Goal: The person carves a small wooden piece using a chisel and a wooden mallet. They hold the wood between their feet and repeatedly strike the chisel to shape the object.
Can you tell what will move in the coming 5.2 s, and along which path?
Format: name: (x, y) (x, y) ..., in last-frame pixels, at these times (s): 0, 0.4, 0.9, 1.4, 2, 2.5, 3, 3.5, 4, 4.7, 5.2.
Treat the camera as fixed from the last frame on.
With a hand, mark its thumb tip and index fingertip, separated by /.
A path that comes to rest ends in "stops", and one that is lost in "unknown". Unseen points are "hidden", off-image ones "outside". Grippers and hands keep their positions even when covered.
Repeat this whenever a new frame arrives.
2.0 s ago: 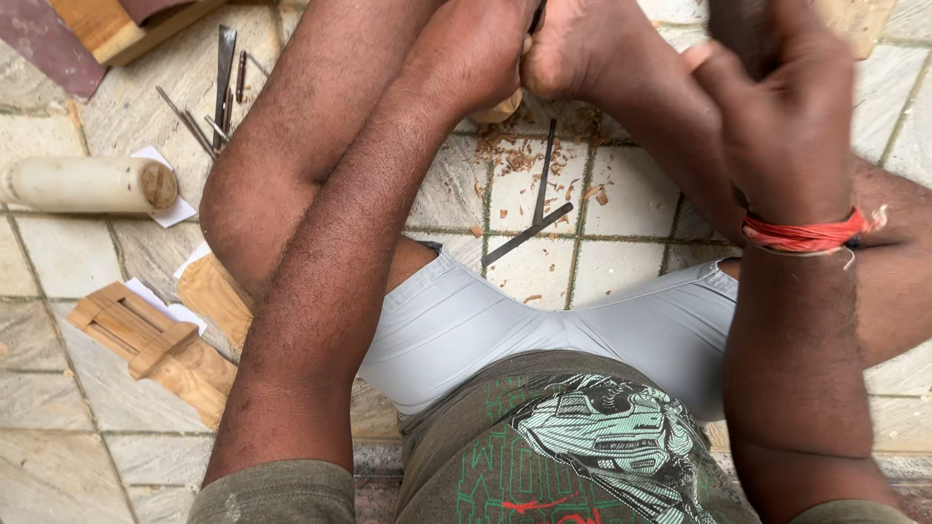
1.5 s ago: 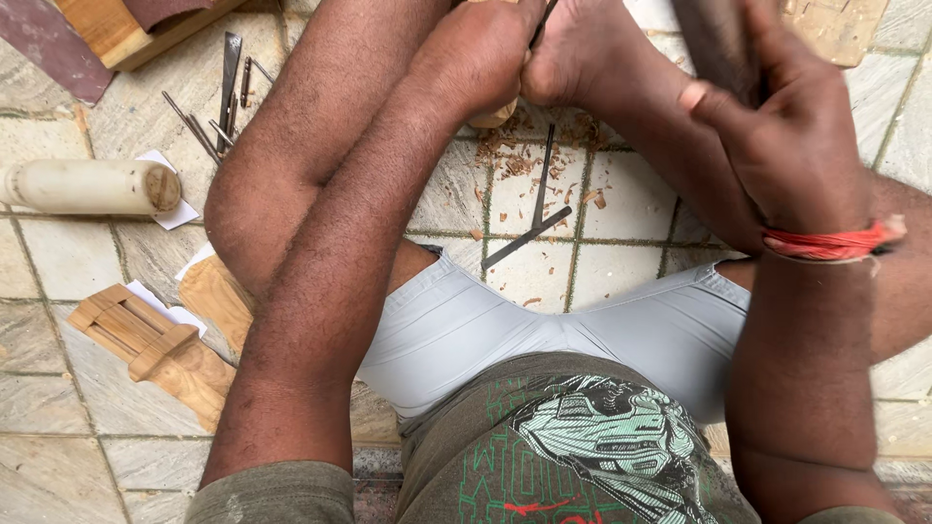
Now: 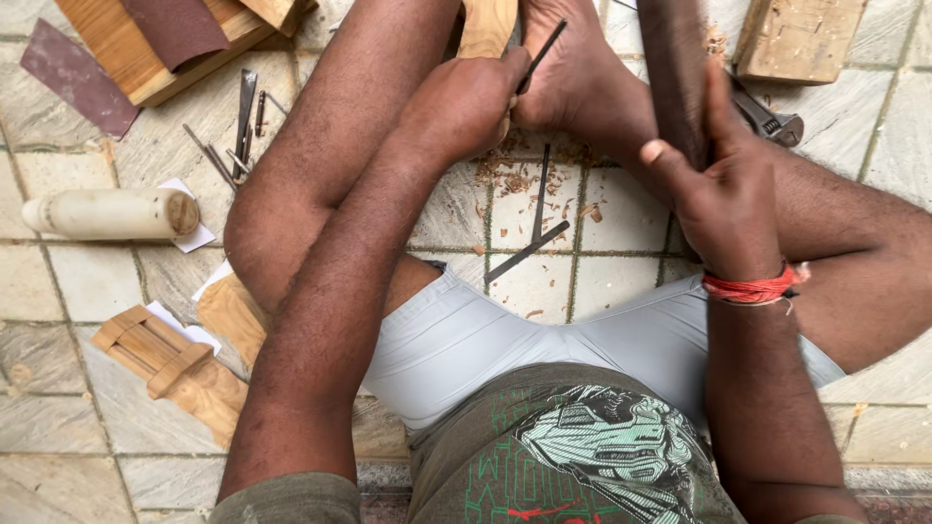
dark wooden mallet: (679, 95) (727, 114) (688, 143) (694, 97) stops
thin dark chisel: (539, 60) (516, 43) (518, 76) (537, 186) (531, 188) (532, 178) (532, 179) (506, 168) (542, 181) (563, 155) (580, 168)
left hand: (493, 98)/(506, 77) (497, 79)/(499, 55) (508, 119)/(502, 98) (526, 222)/(520, 207) (525, 218)/(518, 202) (527, 218)/(523, 202) (526, 210)/(523, 195) (500, 204)/(499, 186) (535, 196)/(534, 183) (433, 157)/(438, 133) (418, 153)/(427, 123)
right hand: (643, 157)/(702, 62) (693, 143)/(753, 63) (677, 146)/(691, 102) (690, 52)/outside outside outside outside (648, 143)/(606, 23) (550, 240)/(552, 218) (551, 205)/(539, 194) (526, 220)/(526, 214)

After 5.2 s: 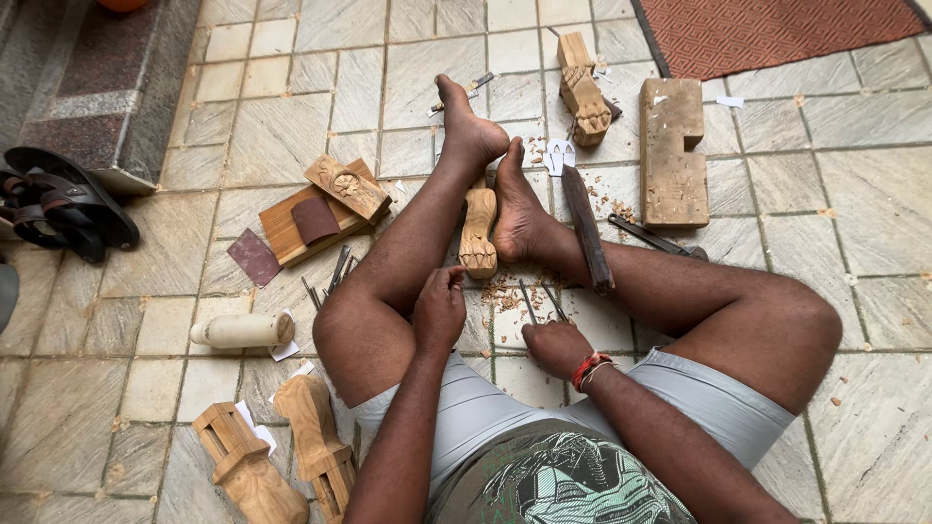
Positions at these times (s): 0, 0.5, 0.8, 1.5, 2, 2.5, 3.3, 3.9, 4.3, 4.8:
dark wooden mallet: (587, 229) (587, 229) (588, 216) (695, 124) (784, 110) (735, 116) (581, 220) (521, 218) (532, 220) (532, 220)
carved wooden paw piece: (478, 231) (478, 231) (478, 231) (478, 231) (478, 231) (477, 223) (497, 282) (506, 293) (506, 279) (489, 289)
wide flat steel chisel: (527, 338) (615, 204) (624, 214) (727, 161) (807, 151) (771, 152) hidden hidden (560, 212) (495, 232)
left hand: (453, 287)/(458, 270) (453, 285)/(459, 269) (457, 288)/(464, 270) (479, 267)/(481, 266) (467, 186)/(487, 176) (478, 240)/(488, 229) (519, 303)/(486, 302) (515, 322)/(490, 317) (522, 292)/(498, 302) (525, 283)/(527, 285)
right hand: (533, 344)/(534, 341) (613, 229)/(604, 218) (573, 240)/(602, 237) (683, 179)/(653, 163) (740, 153)/(724, 132) (701, 167)/(679, 149) (576, 251)/(585, 247) (530, 263)/(544, 253) (572, 224)/(573, 225) (553, 249)/(561, 226)

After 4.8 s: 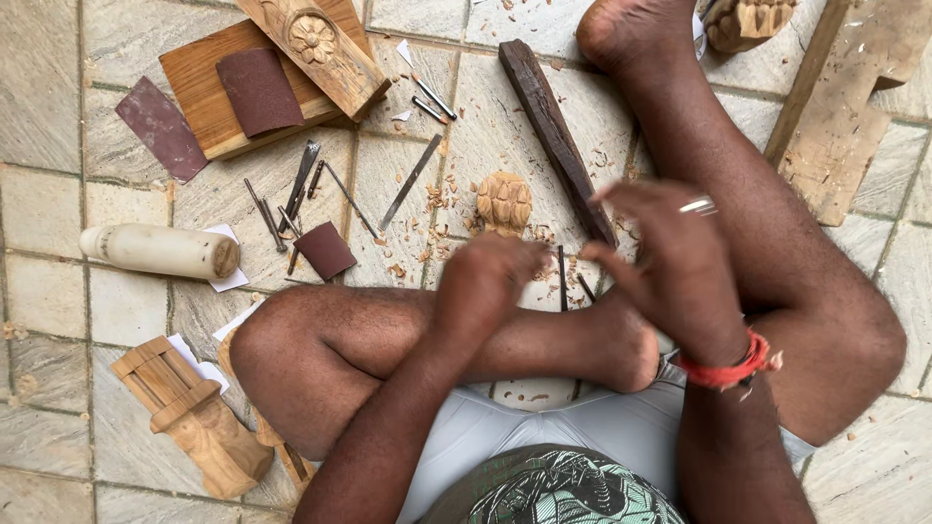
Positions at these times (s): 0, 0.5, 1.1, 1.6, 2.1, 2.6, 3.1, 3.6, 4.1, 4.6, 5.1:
dark wooden mallet: (558, 143) (518, 119) (605, 114) (705, 95) (633, 100) (691, 110) (696, 120) (691, 128) (666, 123) (631, 124) (603, 86)
wide flat steel chisel: (508, 166) (415, 170) (416, 166) (411, 153) (440, 107) (406, 178) (464, 239) stops
narrow flat steel chisel: (411, 182) (411, 182) (411, 182) (411, 182) (411, 182) (411, 182) (411, 182) (430, 192) (429, 129) (481, 125) (491, 117)
left hand: (536, 251)/(536, 252) (443, 163)/(445, 150) (449, 160)/(445, 152) (438, 160)/(434, 138) (461, 129)/(456, 109) (407, 201)/(410, 194) (326, 196)/(323, 198) (431, 210)/(414, 203) (443, 152)/(418, 123) (493, 156)/(488, 136) (498, 153)/(496, 134)
right hand: (593, 246)/(614, 207) (547, 207)/(564, 158) (595, 191)/(597, 190) (683, 128)/(680, 111) (606, 156)/(617, 142) (675, 133)/(667, 130) (678, 145)/(674, 148) (677, 150)/(676, 157) (650, 156)/(651, 161) (609, 173)/(619, 157) (573, 123)/(593, 39)

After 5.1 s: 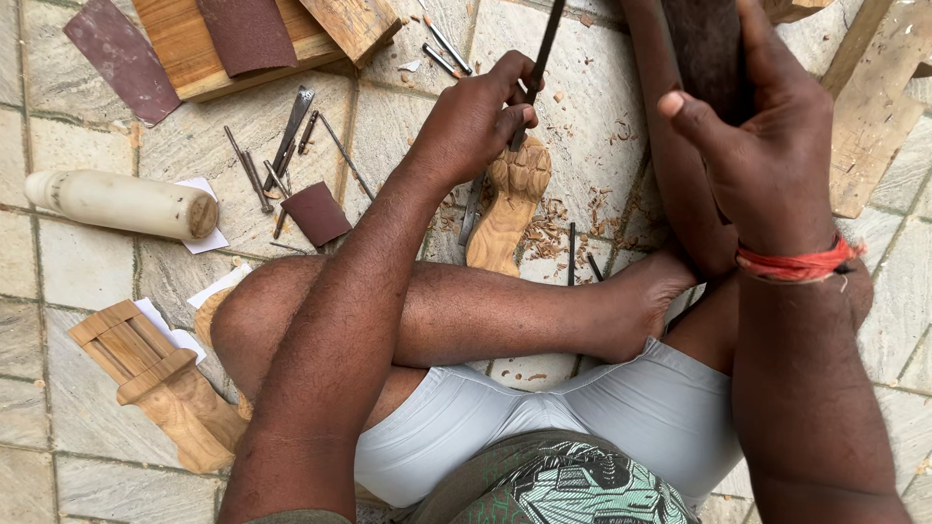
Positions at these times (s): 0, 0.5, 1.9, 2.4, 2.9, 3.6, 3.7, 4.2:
dark wooden mallet: (711, 65) (718, 63) (697, 81) (699, 121) (714, 137) (710, 136) stops
narrow flat steel chisel: (539, 68) (540, 68) (546, 77) (458, 84) (494, 89) (513, 143) (511, 141) (474, 124)
left hand: (530, 110)/(532, 85) (534, 112)/(537, 85) (535, 124)/(532, 101) (470, 119)/(463, 100) (481, 104)/(473, 86) (494, 128)/(484, 112) (498, 129)/(489, 115) (476, 129)/(462, 106)
right hand: (657, 104)/outside (676, 117)/(711, 24) (678, 134)/(713, 26) (691, 165)/(717, 84) (699, 149)/(712, 97) (691, 146)/(706, 92) (691, 147)/(705, 93) (687, 151)/(699, 95)

